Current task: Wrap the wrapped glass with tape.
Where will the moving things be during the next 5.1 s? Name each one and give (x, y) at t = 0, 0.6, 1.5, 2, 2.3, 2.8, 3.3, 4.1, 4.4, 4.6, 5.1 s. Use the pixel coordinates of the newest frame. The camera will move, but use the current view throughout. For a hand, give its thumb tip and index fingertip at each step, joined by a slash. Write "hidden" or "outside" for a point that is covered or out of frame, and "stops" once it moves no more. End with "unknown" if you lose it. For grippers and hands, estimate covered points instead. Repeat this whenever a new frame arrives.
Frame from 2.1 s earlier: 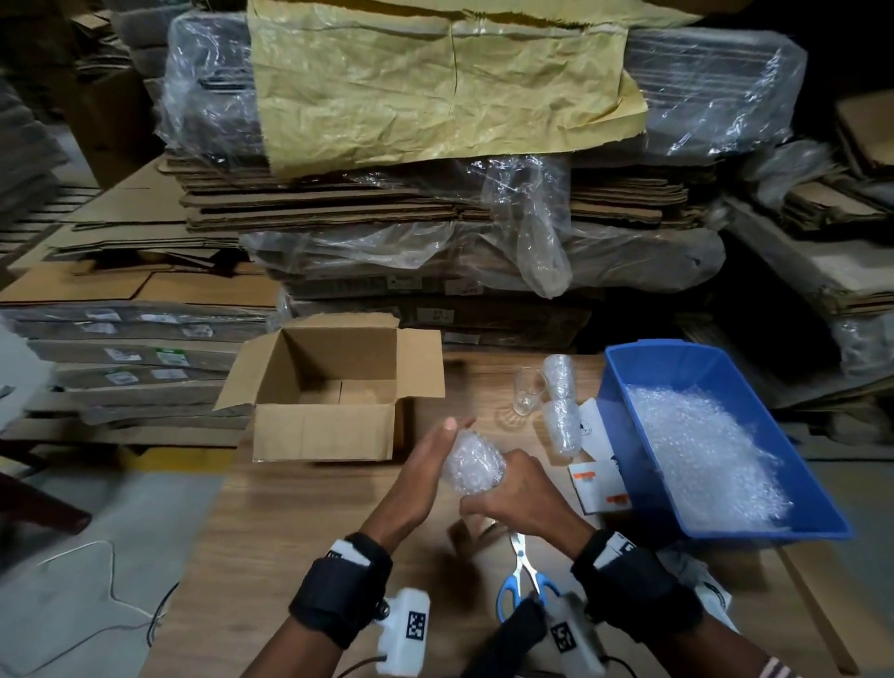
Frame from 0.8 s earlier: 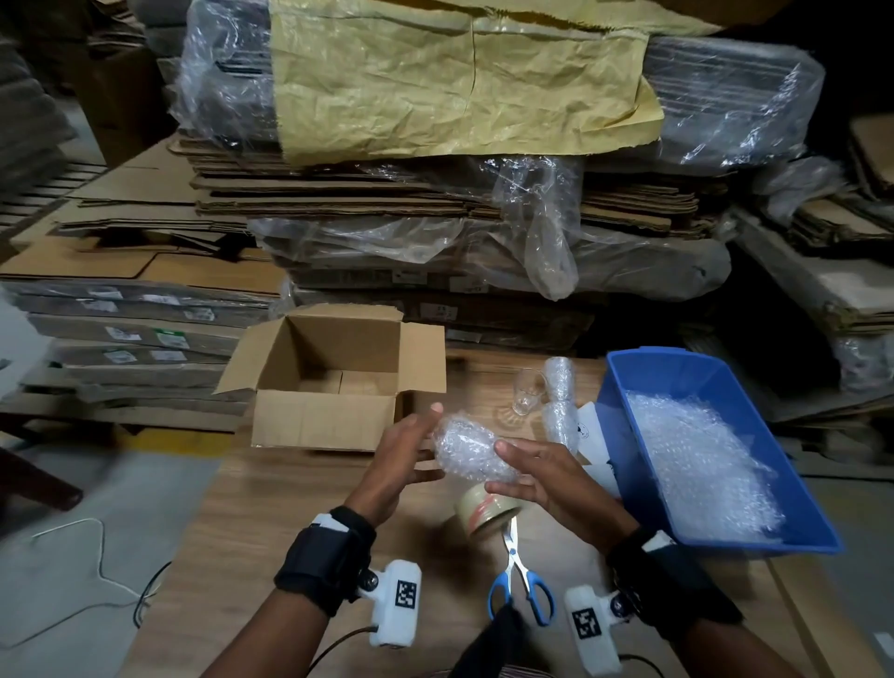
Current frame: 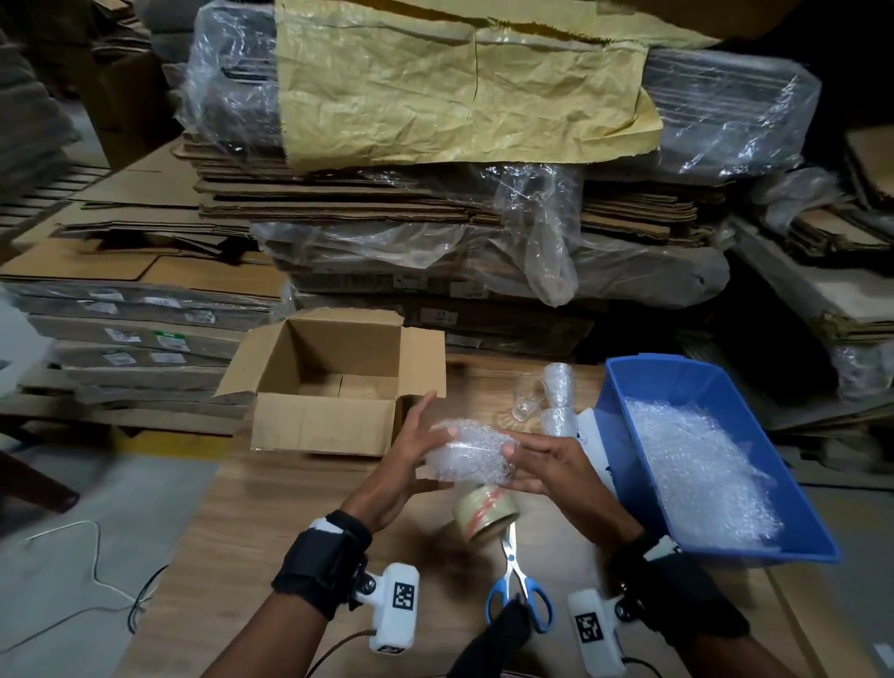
bubble-wrapped glass: (469, 453) (466, 470) (481, 447) (426, 455) (425, 463) (421, 470) (469, 463) (445, 461) (433, 466) (427, 464) (440, 498)
roll of clear packing tape: (486, 513) (486, 513) (486, 513) (486, 513) (473, 508) (470, 502) (444, 507) (438, 526) (432, 525) (440, 512) (450, 458)
left hand: (455, 426)/(440, 396) (474, 474)/(474, 460) (492, 459)/(499, 459) (439, 450)/(444, 449) (428, 452)/(439, 461) (418, 456)/(436, 465) (463, 454)/(484, 457) (438, 460)/(466, 446) (425, 463)/(456, 448) (420, 472)/(444, 454) (445, 496)/(455, 468)
right hand: (505, 448)/(493, 430) (475, 494)/(466, 440) (471, 478)/(471, 460) (510, 475)/(534, 490) (477, 499)/(503, 488) (489, 505)/(485, 505) (493, 472)/(500, 482) (498, 511)/(482, 484) (496, 492)/(482, 486) (501, 477)/(487, 478) (503, 449)/(490, 458)

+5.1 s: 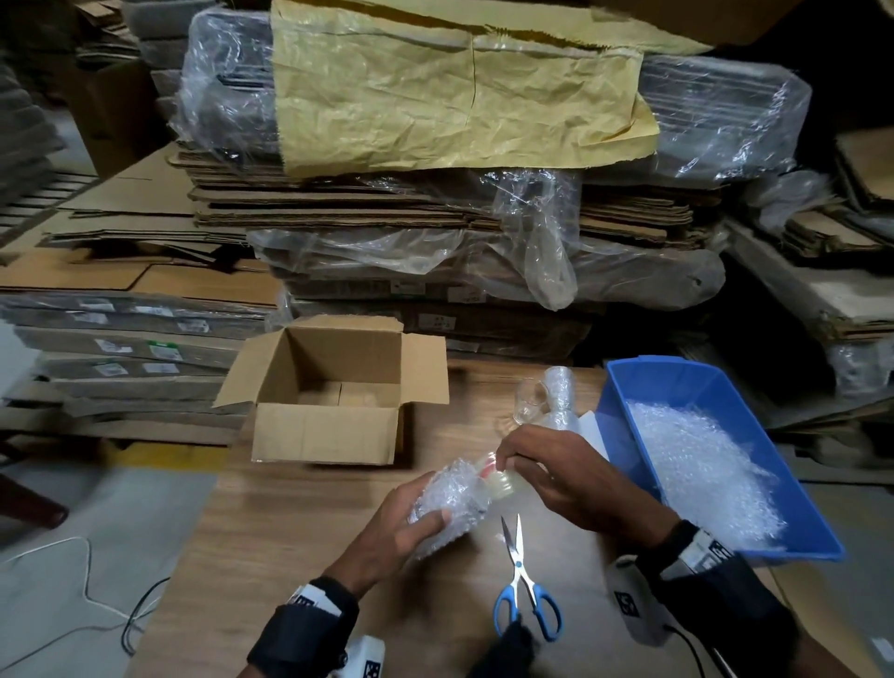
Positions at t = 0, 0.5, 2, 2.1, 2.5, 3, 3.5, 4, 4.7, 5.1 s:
bubble-wrapped glass: (448, 507) (455, 512) (470, 496) (472, 490) (471, 428) (463, 436) (472, 429) (457, 405) (457, 413) (448, 419)
roll of clear packing tape: (494, 477) (515, 438) (544, 426) (543, 427) (494, 496) (486, 496) (490, 463) (492, 443) (487, 479) (492, 469)
left hand: (454, 505)/(463, 476) (468, 503)/(471, 492) (467, 478)/(487, 482) (470, 470)/(489, 476) (464, 403)/(494, 409) (459, 417)/(474, 407) (477, 423)/(467, 393) (455, 394)/(452, 387) (486, 424)/(486, 418) (472, 410)/(473, 418)
right hand: (512, 456)/(499, 466) (475, 491)/(463, 501) (578, 432)/(535, 377) (572, 432)/(535, 378) (519, 478)/(473, 458) (487, 488)/(459, 445) (493, 446)/(492, 372) (469, 471)/(496, 403) (463, 461)/(484, 418) (460, 464)/(493, 438)

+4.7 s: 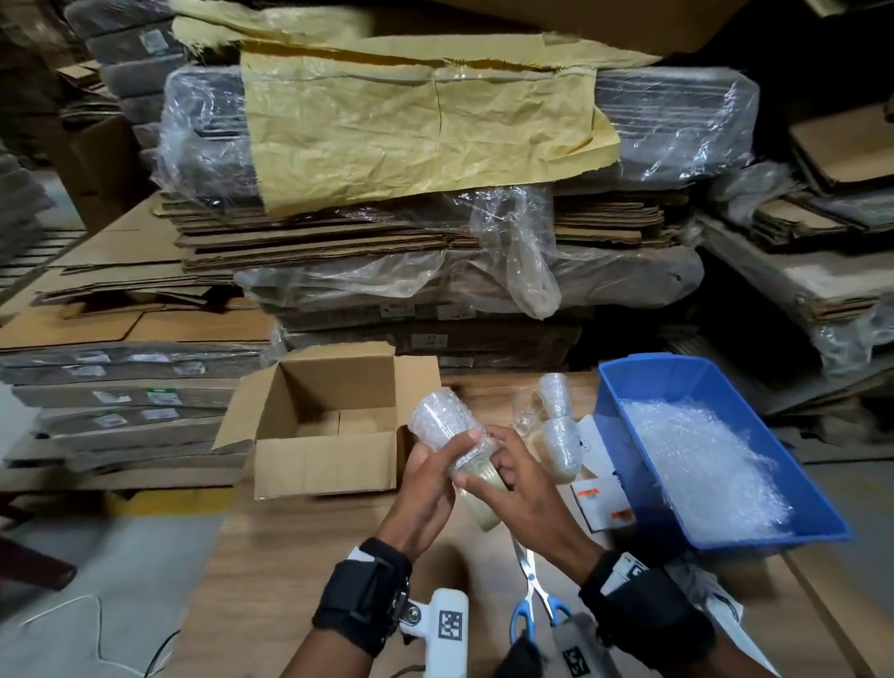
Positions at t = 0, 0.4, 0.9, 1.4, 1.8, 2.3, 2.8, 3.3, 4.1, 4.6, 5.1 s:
bubble-wrapped glass: (451, 431) (444, 437) (434, 442) (432, 444) (468, 465) (465, 463) (468, 468) (437, 480) (417, 459) (431, 452) (425, 449)
roll of clear packing tape: (483, 493) (487, 483) (499, 494) (474, 430) (466, 337) (483, 328) (484, 364) (474, 401) (521, 470) (500, 509) (492, 519)
left hand: (480, 438)/(480, 432) (466, 426)/(469, 434) (467, 437)/(449, 433) (462, 450)/(445, 401) (472, 481)/(478, 442) (451, 436)/(473, 420) (456, 498)/(472, 429) (449, 465)/(438, 417) (404, 420)/(418, 417) (415, 423)/(423, 414) (427, 422)/(404, 416)
right hand: (461, 477)/(478, 433) (458, 481)/(488, 451) (486, 526)/(496, 467) (486, 454)/(458, 381) (477, 395)/(450, 332) (476, 377)/(469, 313) (478, 408)/(475, 334) (496, 402)/(486, 356) (489, 430)/(502, 450) (481, 489)/(460, 472) (505, 513)/(462, 419)

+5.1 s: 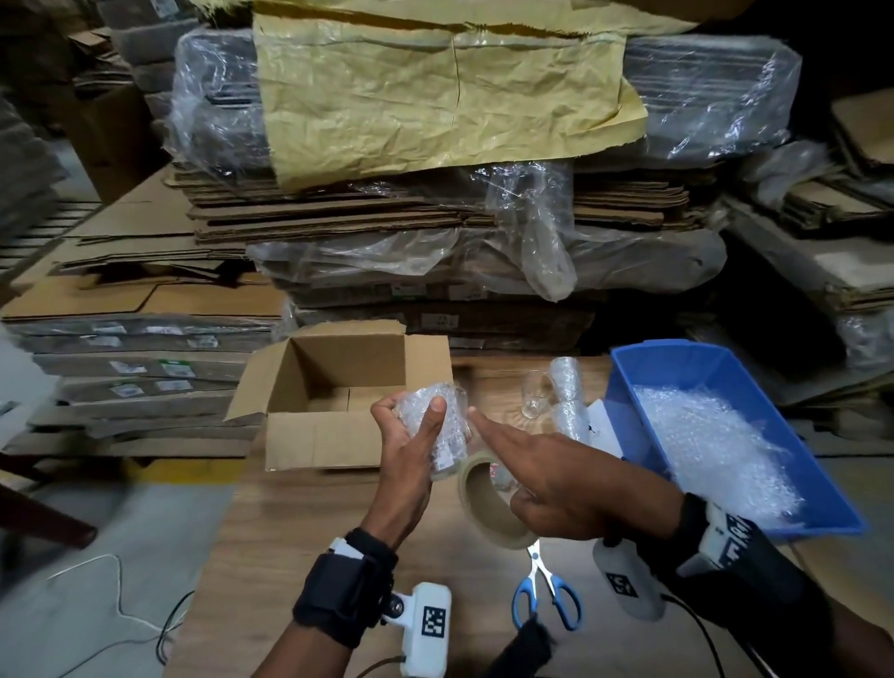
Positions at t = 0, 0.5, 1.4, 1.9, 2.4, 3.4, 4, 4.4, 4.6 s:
bubble-wrapped glass: (434, 428) (431, 411) (412, 391) (422, 399) (436, 398) (454, 485) (428, 480) (442, 475) (448, 467)
roll of clear packing tape: (500, 499) (491, 525) (444, 469) (460, 491) (475, 475) (549, 531) (507, 493) (534, 478) (526, 463)
left hand: (437, 401)/(414, 394) (432, 379)/(408, 384) (400, 388)/(374, 363) (424, 408)/(398, 378) (424, 384)/(405, 374) (468, 480)/(458, 449) (440, 477)/(464, 445) (452, 467)/(469, 431) (456, 453)/(468, 426)
right hand: (514, 494)/(473, 399) (504, 534)/(472, 420) (470, 423)/(463, 365) (419, 417)/(438, 339) (430, 467)/(456, 369) (475, 488)/(480, 482) (522, 495)/(498, 437) (546, 436)/(541, 455) (533, 418)/(553, 441)

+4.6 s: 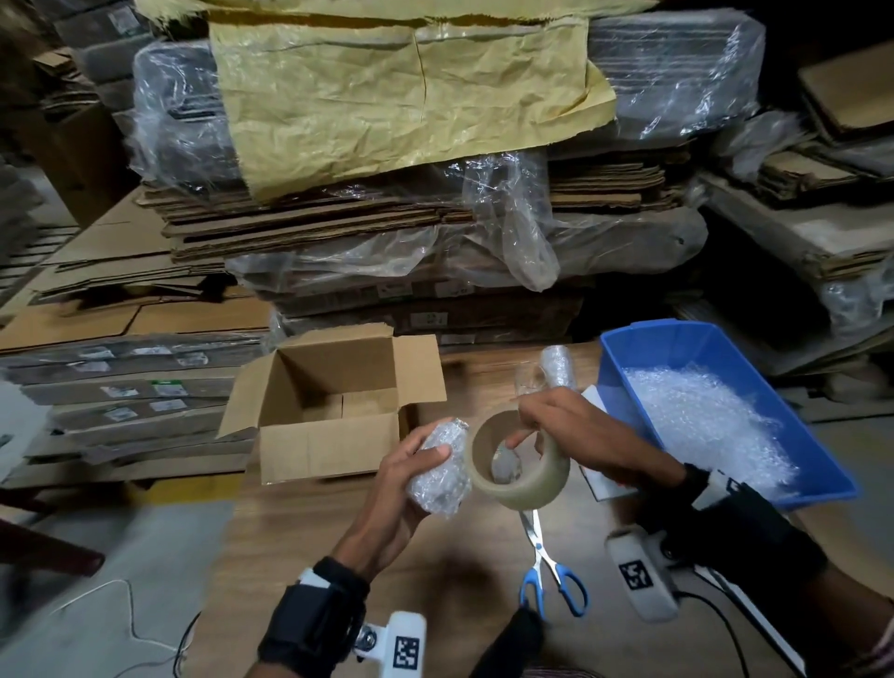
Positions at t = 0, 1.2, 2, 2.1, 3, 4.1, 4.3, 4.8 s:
bubble-wrapped glass: (440, 467) (436, 443) (415, 419) (417, 427) (412, 432) (409, 435) (425, 440) (427, 451)
roll of clear packing tape: (517, 457) (503, 518) (459, 500) (453, 512) (466, 497) (503, 412) (497, 401) (494, 419)
left hand: (447, 452)/(458, 424) (421, 408)/(424, 404) (402, 415)/(402, 370) (402, 413)/(411, 374) (430, 430)/(408, 399) (391, 424)/(418, 401) (417, 425)/(449, 408) (420, 439)/(438, 400)
right hand: (521, 411)/(542, 433) (487, 499)/(461, 487) (441, 437)/(458, 436) (434, 447)/(456, 453) (449, 455)/(453, 437) (483, 464)/(505, 364) (473, 457)/(504, 343) (484, 473)/(489, 356)

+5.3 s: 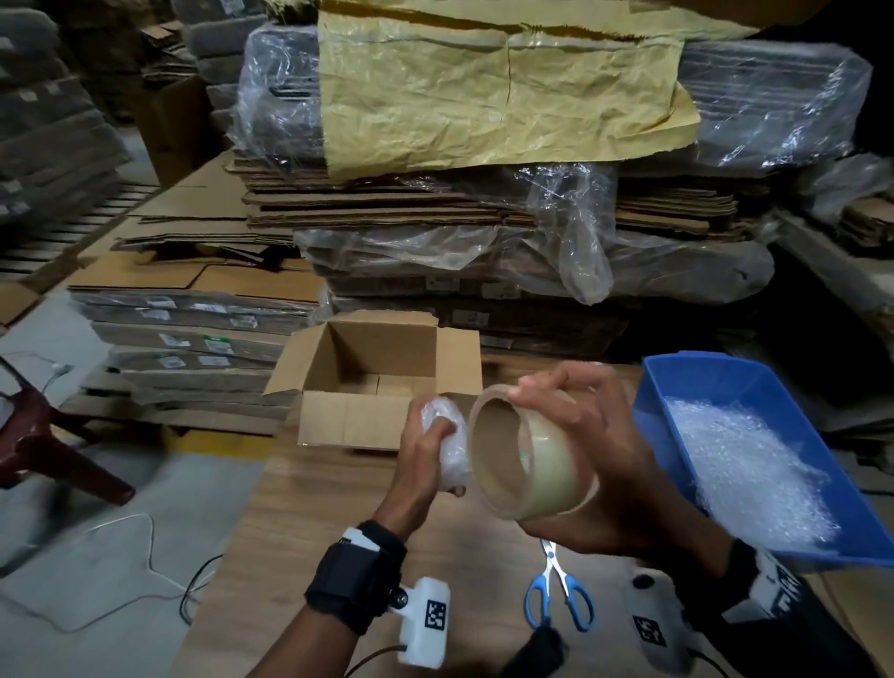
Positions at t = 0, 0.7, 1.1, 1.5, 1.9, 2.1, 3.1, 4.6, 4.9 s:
bubble-wrapped glass: (447, 442) (462, 454) (463, 460) (457, 464) (446, 464) (451, 471) (418, 435) (456, 458) (462, 457)
roll of clear packing tape: (528, 453) (507, 377) (517, 388) (509, 394) (500, 408) (534, 352) (479, 440) (515, 513) (523, 495)
left hand: (453, 415)/(452, 399) (469, 430)/(462, 392) (474, 436)/(477, 408) (480, 463)/(471, 414) (473, 468)/(462, 408) (471, 486)/(467, 427) (405, 415)/(423, 411) (486, 489)/(467, 417) (496, 492)/(475, 414)
right hand: (508, 510)/(515, 388) (487, 429)/(508, 320) (490, 441)/(521, 329) (507, 428)/(517, 336) (485, 463)/(497, 346) (506, 397)/(545, 295) (493, 424)/(497, 407) (510, 459)/(483, 476) (518, 458)/(474, 478)

